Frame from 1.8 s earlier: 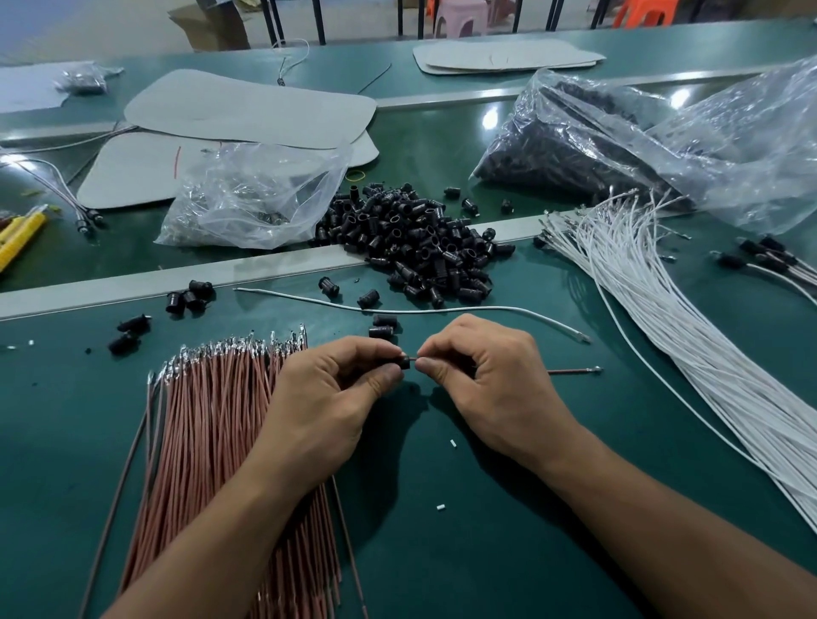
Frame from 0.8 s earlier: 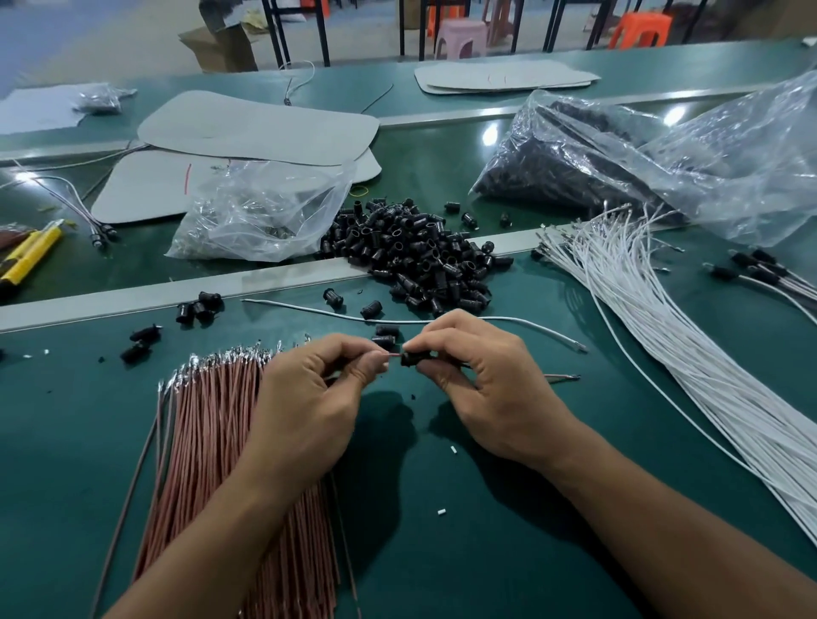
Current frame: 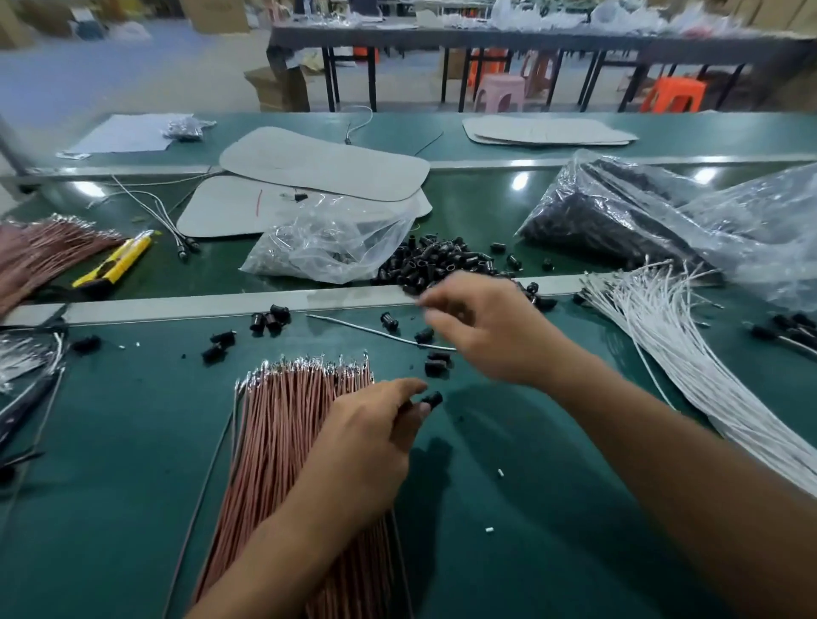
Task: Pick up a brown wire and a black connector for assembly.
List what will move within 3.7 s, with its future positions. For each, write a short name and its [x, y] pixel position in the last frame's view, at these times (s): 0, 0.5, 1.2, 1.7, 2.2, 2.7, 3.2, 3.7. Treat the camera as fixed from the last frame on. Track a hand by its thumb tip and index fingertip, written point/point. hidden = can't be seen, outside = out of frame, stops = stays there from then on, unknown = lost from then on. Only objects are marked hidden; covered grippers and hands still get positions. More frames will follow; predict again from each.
black connector: [433, 401] [392, 388] [429, 413] [421, 393] [428, 396] [436, 404] [440, 411] [445, 419]
white wire: [428, 345] [484, 349] [573, 355] [578, 346] [575, 348] [568, 355] stops
brown wire: hidden hidden hidden [429, 387] [441, 390] [451, 400] [479, 409] [506, 418]
left hand: [426, 404]/[430, 383] [398, 399]/[406, 385] [418, 417]/[428, 446] [425, 404]/[439, 393] [429, 408]/[439, 396] [433, 401]/[450, 398] [436, 409]/[454, 408] [438, 429]/[437, 419]
right hand: [423, 313]/[414, 306] [338, 278]/[336, 283] [432, 410]/[436, 409] [482, 375]/[470, 377] [476, 394]/[478, 402] [469, 398]/[468, 404] [465, 396]/[467, 402] [467, 416]/[472, 419]

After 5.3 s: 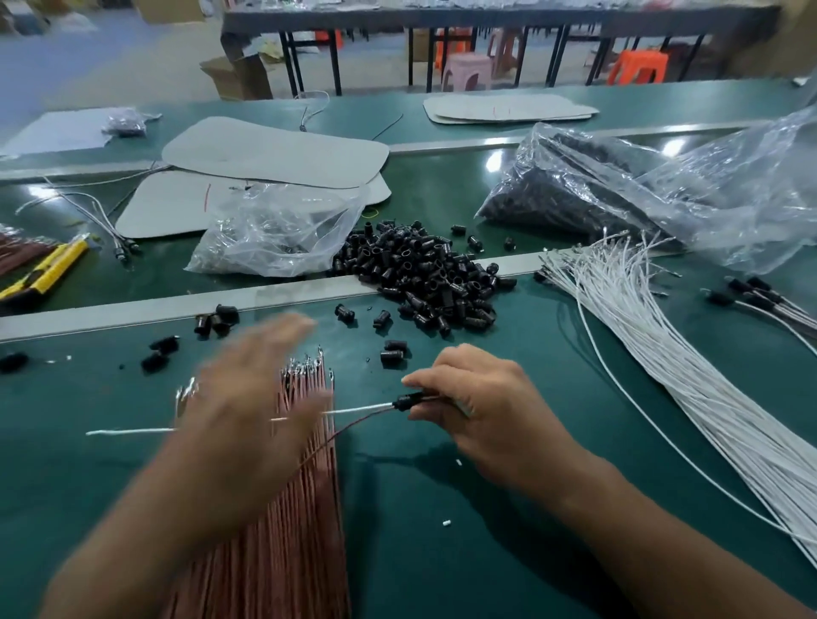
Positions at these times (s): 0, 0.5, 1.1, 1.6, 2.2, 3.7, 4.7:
black connector: [407, 401] [330, 407] [327, 429] [341, 422] [332, 401] [403, 420] [367, 415]
white wire: [351, 410] [380, 394] [383, 407] [398, 405] [394, 379] [226, 471] [152, 501]
brown wire: [351, 424] [389, 395] [382, 373] [396, 393] [400, 378] hidden [219, 516]
left hand: [330, 378]/[305, 315] [336, 411]/[341, 417] [348, 441]/[367, 404] [353, 432]/[370, 345] [333, 412]/[336, 398] [384, 439]/[376, 443] [387, 423]/[386, 423]
right hand: [411, 402]/[408, 379] [438, 383]/[432, 380] [435, 386]/[424, 386] [456, 388]/[444, 401] [463, 370]/[446, 370] [396, 436]/[397, 405] [413, 396]/[407, 396]

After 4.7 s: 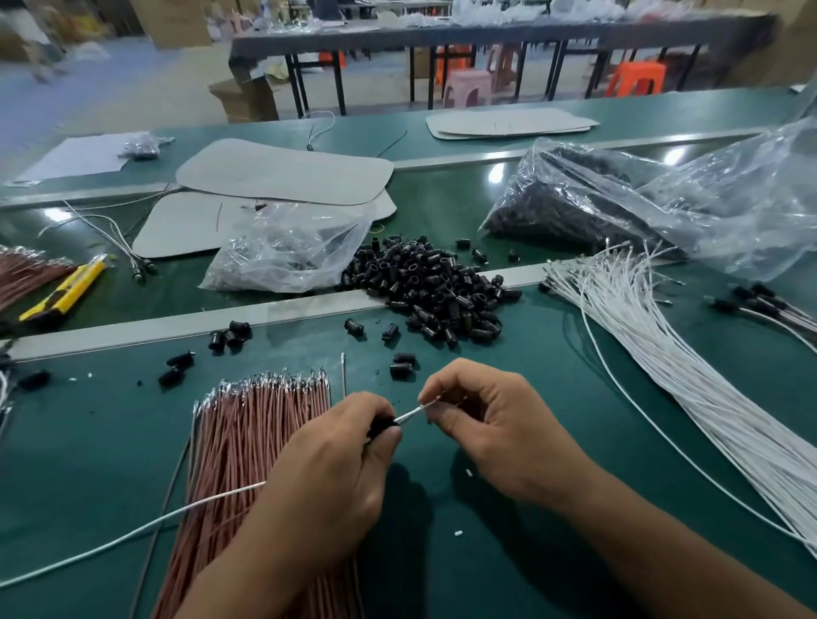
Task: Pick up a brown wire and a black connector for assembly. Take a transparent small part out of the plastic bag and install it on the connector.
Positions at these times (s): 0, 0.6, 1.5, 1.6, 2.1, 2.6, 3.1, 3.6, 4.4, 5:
black connector: [382, 426] [369, 428] [366, 429] [364, 422] [382, 432] [376, 431] [369, 429] [363, 428] [368, 431] [371, 435]
white wire: [179, 512] [183, 513] [176, 504] [165, 506] [170, 516] [169, 515] [157, 519] [191, 502] [191, 518] [197, 514]
brown wire: [243, 526] [241, 524] [236, 533] [235, 535] [260, 532] [263, 528] [242, 533] [244, 531] [256, 546] [263, 545]
left hand: [401, 434]/[400, 435] [402, 410]/[410, 426] [406, 415]/[410, 424] [400, 409]/[402, 422] [403, 409]/[411, 405] [377, 391]/[391, 405] [375, 391]/[386, 398] [399, 409]/[410, 408] [404, 412]/[411, 402] [410, 413]/[417, 394]
right hand: [425, 408]/[420, 408] [413, 408]/[417, 363] [408, 414]/[399, 397] [400, 358]/[394, 354] [298, 253]/[308, 266] [289, 257]/[291, 261] [315, 251]/[312, 262] [418, 382]/[408, 383] [418, 406]/[406, 390] [417, 403]/[406, 394]

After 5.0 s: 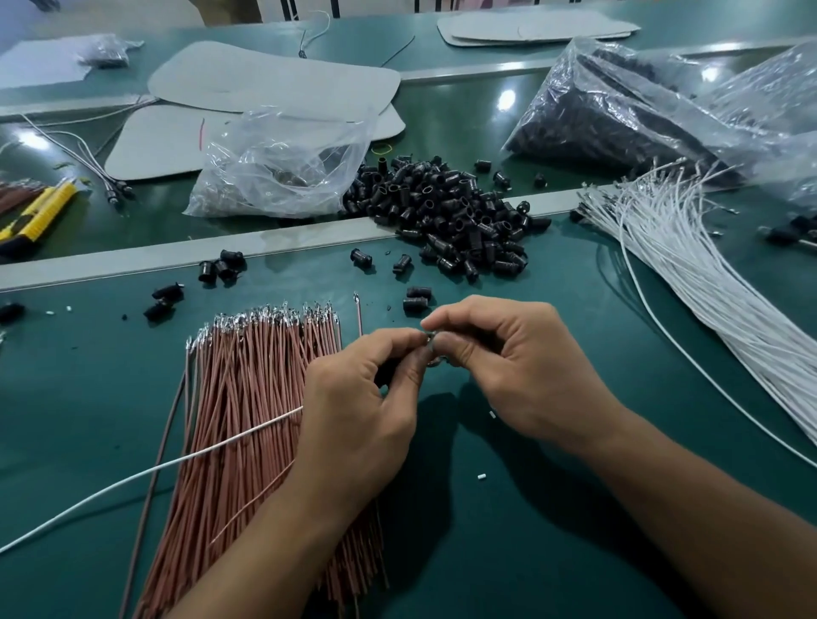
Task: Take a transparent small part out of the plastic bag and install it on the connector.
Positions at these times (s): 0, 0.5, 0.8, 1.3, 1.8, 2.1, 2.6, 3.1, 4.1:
black connector: [384, 373] [354, 349] [371, 360] [403, 380] [404, 397] [393, 405] [408, 353] [409, 355] [424, 346]
white wire: [192, 456] [195, 469] [185, 506] [201, 528] [215, 525] [169, 554] [148, 526] [126, 547] [152, 552]
brown wire: [268, 488] hidden hidden hidden hidden hidden [437, 334] [434, 340] hidden
small transparent bulb: [431, 340] [404, 306] [413, 303] [421, 310] [436, 331] [445, 326] [458, 319] [455, 325] [444, 332]
left hand: [427, 349]/[437, 329] [393, 316]/[409, 310] [407, 320]/[419, 318] [421, 329]/[428, 323] [437, 351]/[440, 348] [426, 364]/[420, 315] [390, 369]/[411, 364] [399, 366]/[417, 359] [416, 360]/[428, 388]
right hand: [436, 339]/[423, 329] [411, 344]/[406, 329] [417, 327]/[415, 326] [424, 337]/[421, 334] [423, 354]/[435, 347] [432, 354]/[426, 344] [474, 308]/[460, 311] [473, 305]/[457, 305] [452, 334]/[435, 299]

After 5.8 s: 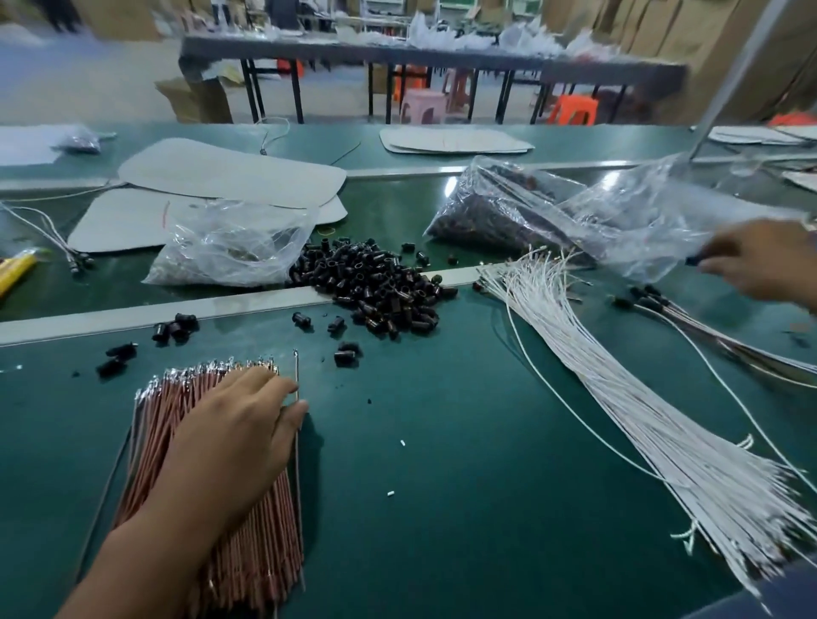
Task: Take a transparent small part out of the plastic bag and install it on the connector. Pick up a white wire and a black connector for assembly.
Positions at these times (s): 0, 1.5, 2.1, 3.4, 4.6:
white wire: [721, 380] [638, 307] stops
white wire: [562, 401] [463, 413] [492, 353] [501, 365] [558, 387]
black connector: [350, 348] [332, 362] [316, 343] [335, 372] hidden
left hand: [300, 411]/[293, 395] [343, 369]/[346, 353] [322, 357]/[317, 332] [346, 376]/[348, 375] [364, 293]/[374, 262]
right hand: [666, 278]/[669, 275] [452, 422]/[453, 431] [374, 345]/[362, 331] [368, 372]/[368, 371] [392, 346]/[396, 352]

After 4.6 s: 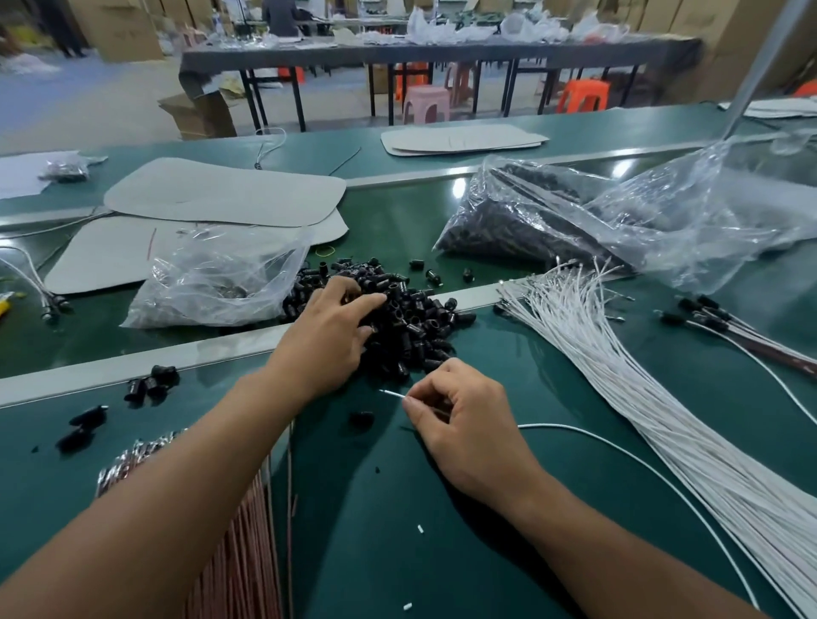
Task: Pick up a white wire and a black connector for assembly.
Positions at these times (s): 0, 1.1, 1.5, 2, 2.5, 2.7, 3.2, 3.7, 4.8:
white wire: [613, 444] [624, 448] [614, 448] [613, 455] [607, 458] [609, 457] [609, 457] [611, 462] [604, 468]
black connector: hidden [356, 379] [359, 398] [357, 398] [370, 398] [374, 402] stops
left hand: [370, 328]/[379, 291] [360, 395]/[369, 371] [372, 412]/[381, 384] [367, 409]/[370, 387] [374, 417]/[372, 391] [375, 415]/[377, 394] [375, 420]/[378, 398] [375, 417]/[376, 397] [380, 420]/[386, 390]
right hand: [404, 397]/[409, 406] [411, 383]/[411, 392] [406, 389]/[406, 396] [407, 386]/[407, 396] [400, 390]/[400, 400] [394, 396]/[394, 401] [397, 398]/[392, 404] [400, 400]/[386, 390] [389, 415]/[379, 385]

